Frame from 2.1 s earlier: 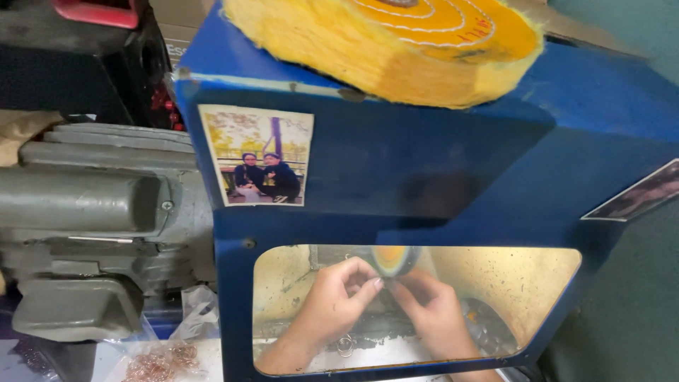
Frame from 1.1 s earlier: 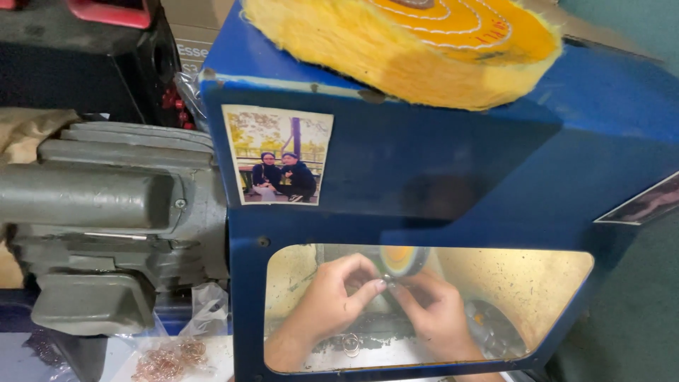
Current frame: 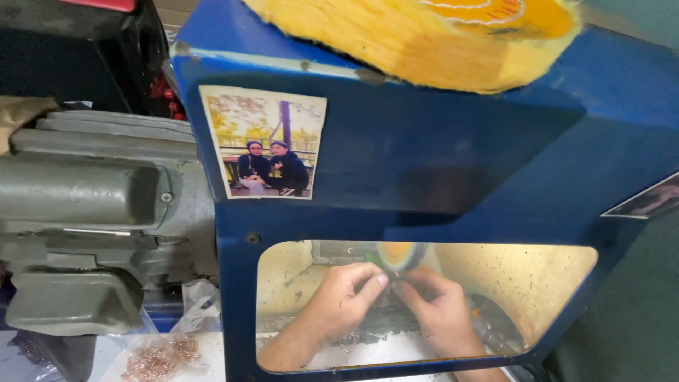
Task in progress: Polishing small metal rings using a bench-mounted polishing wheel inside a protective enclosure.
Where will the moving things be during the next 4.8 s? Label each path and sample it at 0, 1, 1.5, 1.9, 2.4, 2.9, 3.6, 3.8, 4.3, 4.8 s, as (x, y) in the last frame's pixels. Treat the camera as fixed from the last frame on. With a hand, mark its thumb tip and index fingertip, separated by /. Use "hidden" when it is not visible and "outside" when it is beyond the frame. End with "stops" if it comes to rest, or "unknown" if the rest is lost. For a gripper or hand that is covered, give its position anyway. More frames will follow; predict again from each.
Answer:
small metal ring: (390, 277) (388, 273) (394, 281) (393, 278) (393, 278) (389, 274) (392, 274) (390, 274) (402, 290) (397, 278)
left hand: (386, 276)/(384, 299) (381, 274)/(376, 297) (386, 276)/(387, 286) (387, 276)/(390, 289) (387, 277)/(390, 293) (385, 271)/(389, 290) (390, 274)/(393, 292) (387, 277)/(390, 291) (395, 285)/(396, 298) (393, 288)/(393, 279)
right hand: (395, 285)/(391, 279) (393, 283)/(390, 280) (391, 295)/(390, 290) (394, 286)/(390, 286) (392, 287)/(390, 291) (392, 277)/(384, 278) (396, 281)/(393, 285) (396, 281)/(393, 292) (404, 300)/(398, 296) (398, 285)/(398, 280)

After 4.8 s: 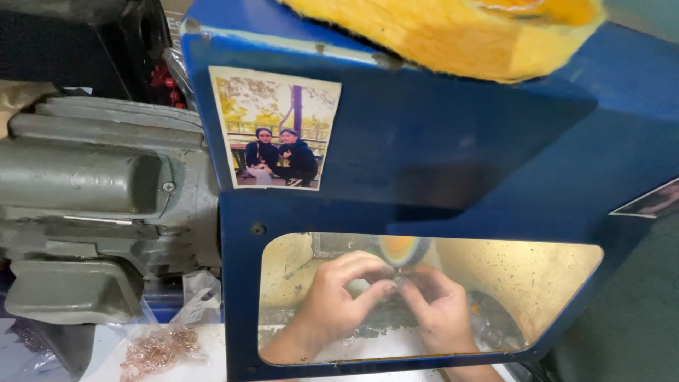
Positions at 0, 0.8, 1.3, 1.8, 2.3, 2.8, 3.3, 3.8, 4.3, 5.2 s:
left hand: (394, 284)/(394, 276) (399, 284)/(397, 273) (406, 297)/(402, 283) (392, 287)/(391, 286) (394, 287)/(389, 276) (394, 286)/(391, 275) (398, 283)/(394, 276) (388, 277)/(392, 285) (386, 265)/(398, 275) (387, 266)/(396, 278)
right hand: (399, 282)/(399, 277) (406, 283)/(406, 271) (407, 291)/(407, 284) (396, 300)/(402, 288) (398, 282)/(401, 278) (401, 283)/(403, 278) (404, 281)/(407, 277) (395, 295)/(393, 291) (394, 279)/(394, 272) (395, 275)/(393, 267)

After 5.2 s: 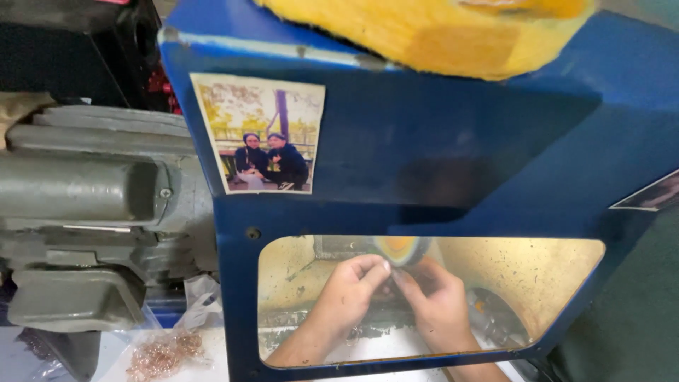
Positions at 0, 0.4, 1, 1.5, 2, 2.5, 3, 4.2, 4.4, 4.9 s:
small metal ring: (392, 268) (401, 287) (391, 265) (392, 265) (406, 283) (404, 283) (353, 333) stops
small metal ring: hidden hidden hidden hidden hidden hidden hidden outside (395, 299) (396, 274)
left hand: (389, 265)/(398, 276) (396, 284)/(396, 283) (389, 271)/(391, 268) (390, 270)/(388, 273) (409, 296)/(400, 294) (406, 296)/(402, 290) (350, 247)/(355, 266) (361, 249)/(362, 267) (367, 256)/(368, 270) (389, 278)/(391, 276)
right hand: (397, 273)/(395, 265) (405, 295)/(403, 293) (397, 267)/(387, 270) (389, 269)/(374, 279) (401, 286)/(394, 297) (401, 285)/(395, 299) (376, 329)/(375, 326) outside (397, 306)/(391, 298) (400, 280)/(396, 270)

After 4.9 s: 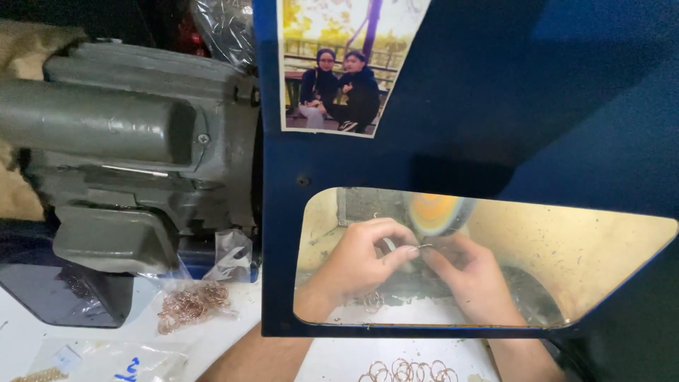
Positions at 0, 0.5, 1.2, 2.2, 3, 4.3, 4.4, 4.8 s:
left hand: (416, 248)/(418, 247) (424, 262)/(423, 259) (424, 248)/(425, 248) (423, 258)/(424, 260) (419, 241)/(419, 248) stops
right hand: (425, 252)/(421, 242) (432, 255)/(426, 247) (430, 247)/(418, 254) (435, 264)/(430, 252) (424, 241)/(411, 239) (427, 251)/(418, 241) (428, 245)/(418, 246) (425, 242)/(416, 235)

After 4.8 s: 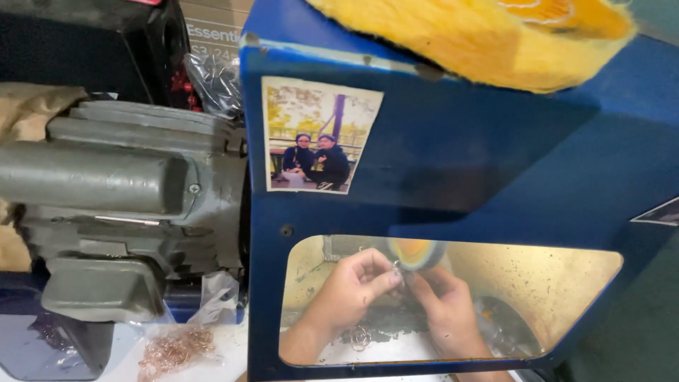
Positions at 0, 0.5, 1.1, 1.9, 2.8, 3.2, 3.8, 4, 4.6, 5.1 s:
small metal ring: (399, 267) (405, 274) (404, 283) (405, 276) (406, 280) (401, 268) (401, 267) (408, 287) (404, 273) (408, 286)
left hand: (402, 277)/(398, 280) (404, 277)/(405, 275) (404, 288)/(402, 280) (405, 285)/(400, 284) (405, 286)/(399, 293) (407, 275)/(401, 282) (405, 278)/(396, 286) (402, 285)/(399, 284) (400, 271)/(407, 280) (404, 282)/(407, 295)
right hand: (408, 274)/(399, 267) (414, 277)/(401, 267) (411, 290)/(408, 281) (409, 281)/(400, 282) (412, 290)/(404, 283) (412, 274)/(403, 278) (411, 275)/(401, 280) (416, 294)/(415, 294) (405, 279)/(399, 287) (403, 301)/(406, 294)

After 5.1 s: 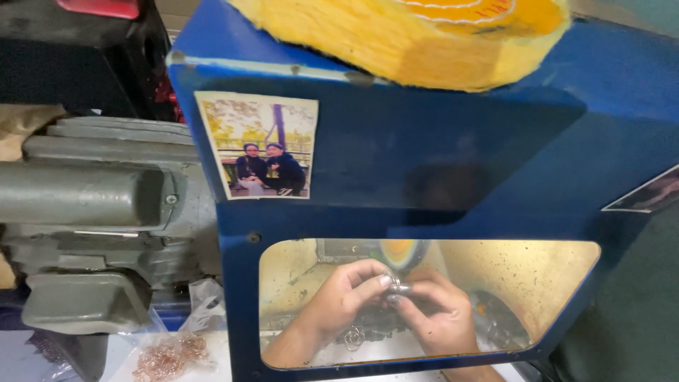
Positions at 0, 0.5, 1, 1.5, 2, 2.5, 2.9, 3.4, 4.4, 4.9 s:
small metal ring: (395, 283) (394, 279) (390, 269) (388, 273) (391, 269) (389, 266) (375, 265) (366, 258) (366, 259) (392, 272)
left hand: (391, 280)/(394, 292) (393, 280)/(388, 283) (387, 271)/(386, 271) (386, 275)/(385, 281) (390, 271)/(394, 275) (390, 270)/(391, 283) (377, 273)/(370, 280) (369, 266)/(363, 273) (368, 264)/(363, 274) (394, 275)/(393, 284)
right hand: (391, 299)/(394, 292) (402, 288)/(397, 283) (395, 281)/(388, 280) (393, 285)/(398, 270) (393, 270)/(384, 277) (391, 267)/(386, 280) (390, 290)/(387, 265) (388, 281)/(387, 259) (388, 292)/(390, 262) (394, 275)/(388, 281)

